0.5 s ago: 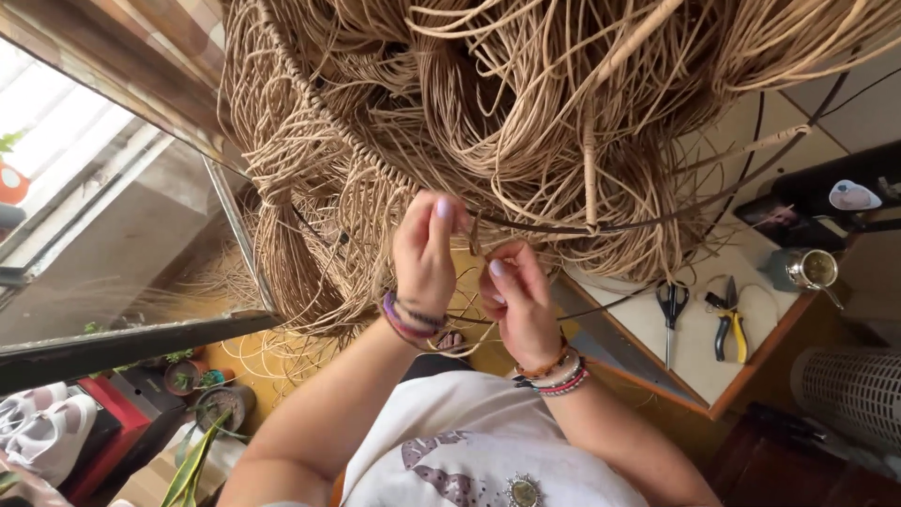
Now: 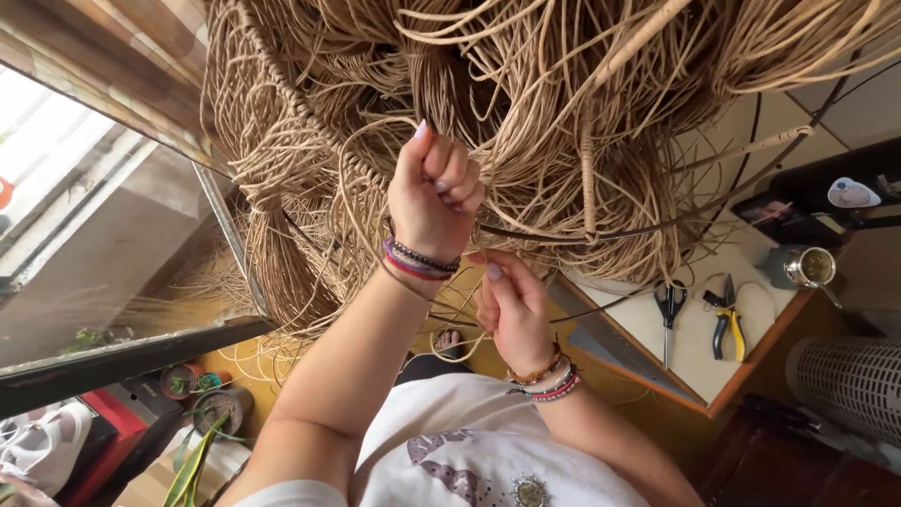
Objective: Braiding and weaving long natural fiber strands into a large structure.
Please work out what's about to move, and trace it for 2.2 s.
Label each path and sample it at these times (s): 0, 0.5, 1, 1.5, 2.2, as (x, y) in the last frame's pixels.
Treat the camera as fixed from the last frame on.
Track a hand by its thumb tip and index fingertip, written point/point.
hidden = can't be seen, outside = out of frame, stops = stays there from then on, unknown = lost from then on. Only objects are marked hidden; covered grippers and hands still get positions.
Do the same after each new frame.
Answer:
tan fiber strand: (466, 259) (464, 265) (455, 266) (465, 275) (442, 232)
left hand: (423, 126)/(424, 182) (413, 115)/(420, 169) (402, 239)/(419, 277) (477, 251)/(481, 220) (428, 213)/(439, 253)
right hand: (494, 266)/(475, 255) (489, 278)/(468, 260) (476, 283)/(446, 275) (448, 308)/(463, 322) (438, 218)/(443, 206)

